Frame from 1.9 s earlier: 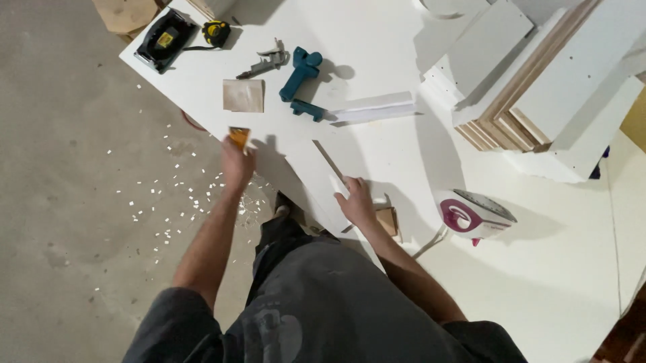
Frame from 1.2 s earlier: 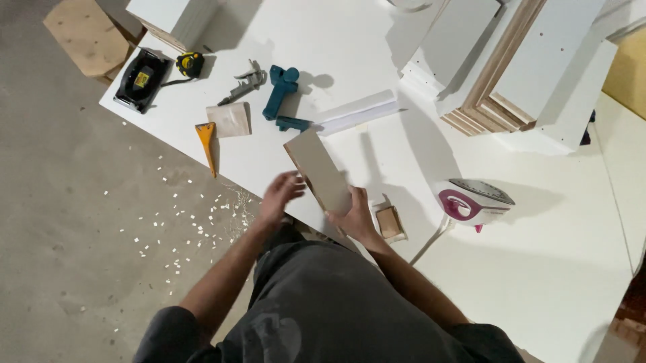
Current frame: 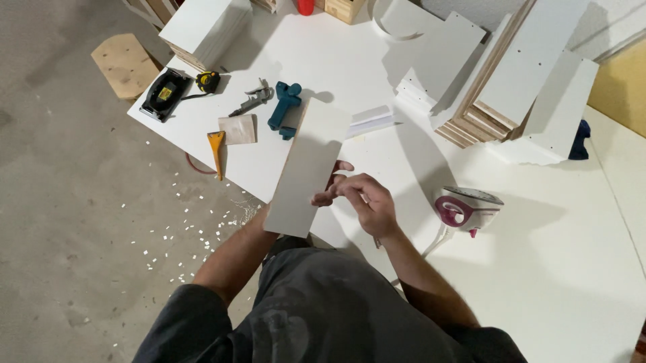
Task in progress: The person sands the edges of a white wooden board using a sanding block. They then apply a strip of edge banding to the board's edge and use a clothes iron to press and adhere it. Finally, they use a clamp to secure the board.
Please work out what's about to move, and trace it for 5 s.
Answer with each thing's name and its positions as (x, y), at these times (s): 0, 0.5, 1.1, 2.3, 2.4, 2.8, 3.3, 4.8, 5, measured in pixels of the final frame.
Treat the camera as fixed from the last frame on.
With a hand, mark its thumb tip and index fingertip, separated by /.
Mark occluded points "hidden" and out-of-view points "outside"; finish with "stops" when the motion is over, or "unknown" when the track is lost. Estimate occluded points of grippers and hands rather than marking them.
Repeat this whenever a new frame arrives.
white wooden board: (307, 168) (309, 173) (326, 177) (343, 193) (336, 193) (339, 187) (347, 190) stops
white edge banding strip: (389, 34) (389, 34) (389, 34) (389, 34) (389, 34) (387, 27) (407, 111) (347, 184) (352, 184)
left hand: (309, 154)/(348, 165) (329, 155)/(360, 166) (336, 168)/(318, 164) (325, 107)/(320, 108) (347, 77)/(343, 79) (379, 40)/(383, 36) (374, 125)/(395, 107) (306, 183)/(304, 179) (308, 183)/(305, 179)
right hand: (344, 190)/(338, 189) (350, 146)/(344, 138) (338, 186)/(344, 179) (353, 183)/(354, 172) (357, 172)/(358, 170) (375, 155)/(373, 152) (409, 155)/(415, 144) (396, 183)/(396, 182) (397, 186)/(396, 183)

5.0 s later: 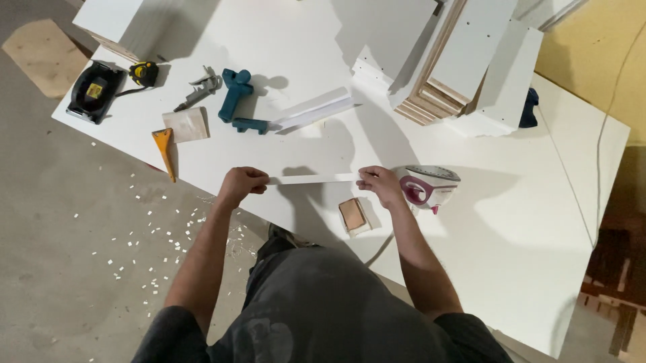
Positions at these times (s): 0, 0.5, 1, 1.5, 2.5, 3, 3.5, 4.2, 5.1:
white wooden board: (315, 183) (311, 180) (319, 180) (318, 184) (330, 181) (322, 180) (318, 181) (322, 180) (329, 180)
folded white paper strip: (313, 111) (313, 111) (318, 108) (322, 171) (329, 177) (322, 176) stops
white and purple clothes iron: (428, 188) (428, 188) (428, 188) (428, 188) (428, 188) (428, 188) (428, 188) (428, 188) (378, 178)
left hand: (269, 182)/(266, 177) (267, 180)/(263, 176) (300, 130)/(301, 130) (299, 162)/(307, 163) (311, 181)/(314, 179) (304, 180)/(310, 179) (287, 184)/(293, 180) (329, 180)/(329, 180) (330, 181)/(331, 179)
right hand: (361, 174)/(360, 171) (359, 172)/(358, 170) (359, 172)/(359, 169) (358, 173)/(359, 170) (366, 171)/(365, 168) (356, 179)/(353, 175) (357, 180)/(354, 176) (392, 209)/(397, 212) (371, 176)/(390, 177)

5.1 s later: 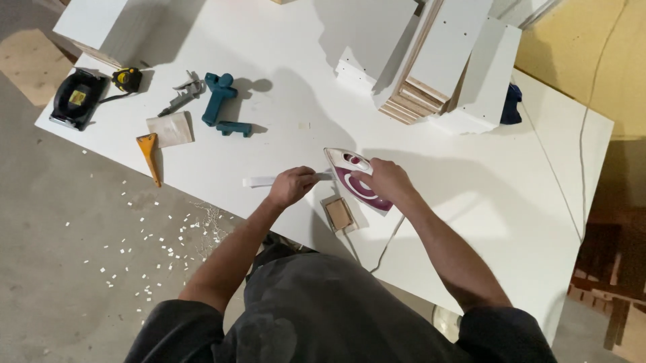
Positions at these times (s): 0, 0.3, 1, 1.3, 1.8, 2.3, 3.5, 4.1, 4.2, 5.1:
white wooden board: (315, 182) (319, 179) (280, 183) (261, 185) (270, 184) (299, 182) (271, 184) hidden hidden hidden
folded white paper strip: (303, 179) (299, 178) (274, 179) (254, 182) (266, 180) (299, 178) (264, 180) (251, 182) (248, 184) (322, 177)
white and purple clothes iron: (358, 178) (350, 174) (302, 175) (271, 176) (290, 175) (349, 173) (286, 174) (259, 177) (255, 178) (234, 183)
left hand: (314, 183)/(316, 181) (315, 182)/(315, 180) (245, 180)/(239, 176) (239, 184)/(239, 176) (252, 179)/(238, 175) (256, 178)/(238, 176) (255, 189)/(250, 191) (238, 191)/(238, 188) (235, 193)/(238, 188) (233, 198)/(236, 189)
right hand: (351, 176)/(371, 177) (346, 173)/(364, 169) (294, 176)/(317, 170) (263, 177)/(283, 170) (281, 176)/(305, 168) (345, 171)/(365, 167) (276, 175)/(301, 167) (250, 178)/(273, 170) (245, 179)/(268, 170) (224, 184)/(249, 173)

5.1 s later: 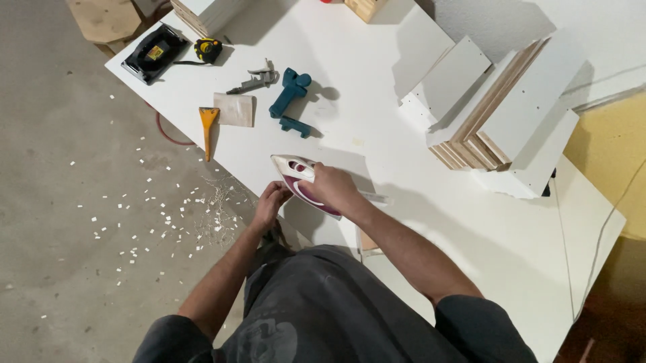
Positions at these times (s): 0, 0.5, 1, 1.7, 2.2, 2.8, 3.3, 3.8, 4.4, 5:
white wooden board: hidden hidden hidden hidden hidden hidden hidden (355, 199) (364, 200) (373, 199)
folded white paper strip: (371, 198) (294, 187) (369, 198) (372, 198) (362, 197) (377, 200) (310, 187) (338, 192) (348, 193) (354, 192)
white and purple clothes iron: (305, 184) (317, 186) (299, 182) (311, 184) (295, 180) (324, 185) (355, 193) (406, 206) (435, 206) (461, 228)
left hand: (282, 193)/(287, 185) (282, 195)/(288, 185) (282, 194)/(287, 185) (281, 195)/(287, 185) (281, 193)/(286, 185) (301, 191)/(298, 196) (321, 187)/(320, 199) (320, 187)/(318, 197) (322, 192)/(320, 201) (352, 196)/(352, 186)
right hand: (297, 182)/(318, 177) (311, 185)/(333, 180) (295, 180)/(314, 176) (304, 185)/(323, 179) (290, 181)/(308, 175) (319, 187)/(337, 181) (350, 192)/(366, 188) (407, 206)/(421, 203) (437, 211)/(443, 213) (446, 236)/(457, 236)

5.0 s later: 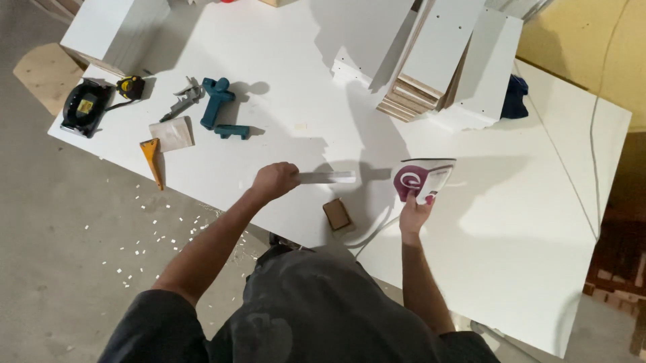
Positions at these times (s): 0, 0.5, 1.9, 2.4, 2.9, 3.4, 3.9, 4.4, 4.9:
white wooden board: (308, 180) (308, 180) (274, 181) (241, 185) (251, 183) (276, 180) (275, 179) (251, 184) (302, 179)
white edge banding strip: hidden (300, 178) (278, 183) (245, 185) (254, 184) (279, 182) (277, 182) (251, 186) (244, 188)
folded white paper strip: (313, 177) (306, 126) (305, 121) stops
small wooden block: (336, 214) (336, 214) (311, 178) (239, 185) (261, 186) (325, 181) (328, 178) (256, 188) (237, 188)
left hand: (297, 183)/(296, 173) (284, 144)/(276, 123) (245, 191)/(244, 180) (252, 190)/(252, 180) (247, 190)/(248, 179) (246, 190)/(246, 179) (244, 190)/(244, 179) (250, 190)/(249, 179) (247, 190)/(249, 183)
right hand: (409, 194)/(419, 190) (390, 219)/(400, 224) (307, 189)/(307, 173) (234, 191)/(238, 175) (259, 193)/(258, 173) (323, 191)/(327, 171) (323, 188)/(324, 170) (252, 183)/(254, 174) (230, 194)/(232, 175)

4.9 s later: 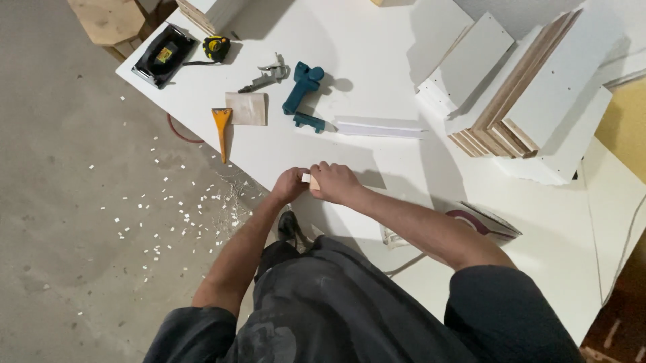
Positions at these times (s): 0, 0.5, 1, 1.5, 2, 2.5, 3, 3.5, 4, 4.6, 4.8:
white wooden board: (369, 186) (348, 183) (357, 187) (347, 185) (347, 185) (347, 185) (356, 185) (356, 185) (364, 186) stops
white edge banding strip: (306, 178) (348, 184) (357, 187) (347, 184) (347, 184) (347, 184) (356, 185) (358, 186) (369, 187) stops
small wooden block: (315, 183) (389, 194) (414, 207) (414, 196) (416, 204) stops
large teal clamp-like tool: (303, 86) (303, 86) (303, 86) (303, 77) (349, 140) (328, 204) (304, 192) (300, 180) (303, 173) (304, 176) (290, 185)
left hand: (311, 182)/(314, 176) (317, 185)/(317, 175) (317, 185)/(320, 173) (300, 98)/(288, 88) (338, 145)/(341, 150) (290, 177)/(294, 176) (287, 165)/(303, 161) (283, 166)/(297, 161) (283, 162)/(297, 159) (311, 170)/(297, 168) (293, 190)/(277, 173)
right hand: (314, 188)/(317, 169) (394, 197)/(396, 185) (408, 210)/(419, 199) (420, 201)/(428, 186) (364, 182)/(355, 168) (332, 216)/(340, 204) (318, 201)/(320, 193) (317, 192)/(317, 184) (317, 189)/(322, 177) (313, 190)/(321, 178) (303, 199)/(321, 179)

